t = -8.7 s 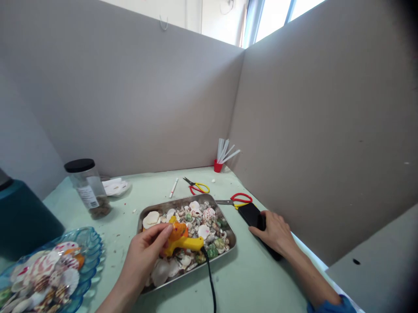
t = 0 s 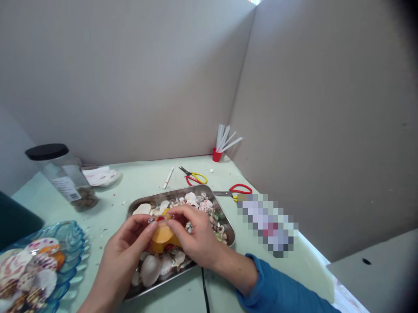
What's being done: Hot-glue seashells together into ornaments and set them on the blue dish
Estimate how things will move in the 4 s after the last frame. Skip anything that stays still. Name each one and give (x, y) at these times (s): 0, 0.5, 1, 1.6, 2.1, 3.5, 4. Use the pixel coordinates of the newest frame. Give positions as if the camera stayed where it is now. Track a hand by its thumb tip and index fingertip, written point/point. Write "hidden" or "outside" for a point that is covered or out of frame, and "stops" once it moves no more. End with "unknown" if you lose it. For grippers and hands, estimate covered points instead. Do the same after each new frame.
orange shell ornament: (162, 232) (161, 233) (153, 236) (149, 240) (149, 242) (161, 224) (158, 225)
left hand: (157, 224)/(153, 221) (160, 223)/(165, 222) (159, 223)/(162, 227) (160, 224)/(160, 234) (161, 227)/(158, 242) (165, 232)/(170, 222) (154, 223)/(159, 220)
right hand: (169, 223)/(166, 216) (171, 219)/(168, 220) (169, 222)/(169, 232) (165, 233)/(165, 245) (161, 238)/(164, 240) (165, 225)/(173, 208) (166, 225)/(166, 230)

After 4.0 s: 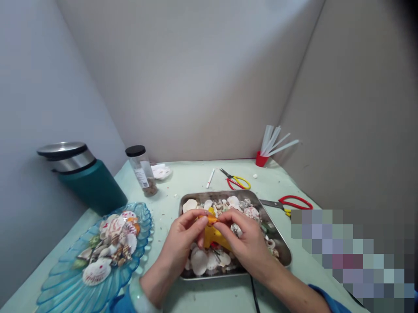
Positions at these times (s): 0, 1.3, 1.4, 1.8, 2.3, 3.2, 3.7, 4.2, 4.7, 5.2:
orange shell ornament: (212, 221) (209, 226) (209, 226) (212, 226) (216, 227) (210, 235) (213, 230) (212, 237) (220, 230) (218, 230)
left hand: (209, 218)/(211, 217) (215, 223)/(213, 228) (215, 223)/(213, 228) (212, 218)/(209, 212) (212, 220)/(220, 219) (212, 222)/(215, 230) (210, 218)/(213, 215) (211, 223)/(212, 228) (217, 224)/(218, 216) (214, 227)/(220, 222)
right hand: (219, 223)/(219, 228) (224, 226)/(219, 232) (224, 227)/(219, 232) (219, 231)/(217, 234) (219, 239)/(211, 227) (220, 228)/(222, 246) (223, 226)/(220, 233) (223, 232)/(218, 234) (229, 219)/(226, 225) (230, 222)/(226, 225)

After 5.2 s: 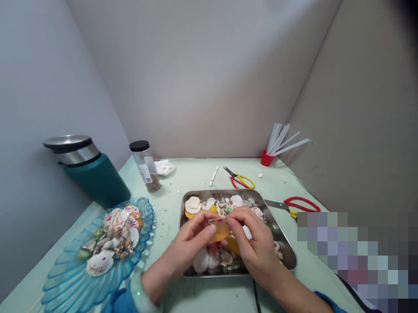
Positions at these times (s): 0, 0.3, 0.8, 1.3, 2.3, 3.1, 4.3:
orange shell ornament: (219, 230) (212, 231) (212, 234) (213, 233) (216, 229) (215, 232) (77, 266)
yellow hot glue gun: (228, 242) (228, 242) (228, 242) (228, 242) (228, 242) (228, 242) (219, 242)
left hand: (216, 226)/(221, 221) (216, 223)/(220, 228) (215, 224)/(220, 230) (216, 224)/(220, 233) (215, 224)/(220, 229) (215, 224)/(226, 226) (93, 254)/(84, 240)
right hand: (233, 222)/(228, 225) (226, 223)/(224, 233) (224, 227)/(226, 243) (223, 223)/(225, 243) (225, 231)/(226, 240) (227, 227)/(225, 240) (232, 252)/(237, 238)

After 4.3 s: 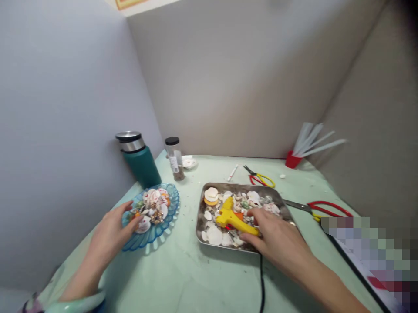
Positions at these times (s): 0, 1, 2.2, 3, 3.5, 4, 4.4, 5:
yellow hot glue gun: (234, 220) (269, 197) (273, 199) (271, 200) (269, 204) (269, 204) (263, 209) (245, 214)
left hand: (141, 213)/(135, 203) (236, 199)/(236, 196) (230, 214)/(229, 215) (224, 198)/(228, 200) (225, 205)/(227, 206) (228, 210)/(234, 206) (221, 202)/(225, 202) (229, 205)/(226, 201)
right hand: (245, 233)/(251, 223) (267, 205)/(272, 215) (265, 205)/(264, 206) (268, 209)/(268, 199) (269, 212)/(267, 201) (270, 213)/(267, 201) (267, 218)/(263, 205) (243, 216)/(243, 212)

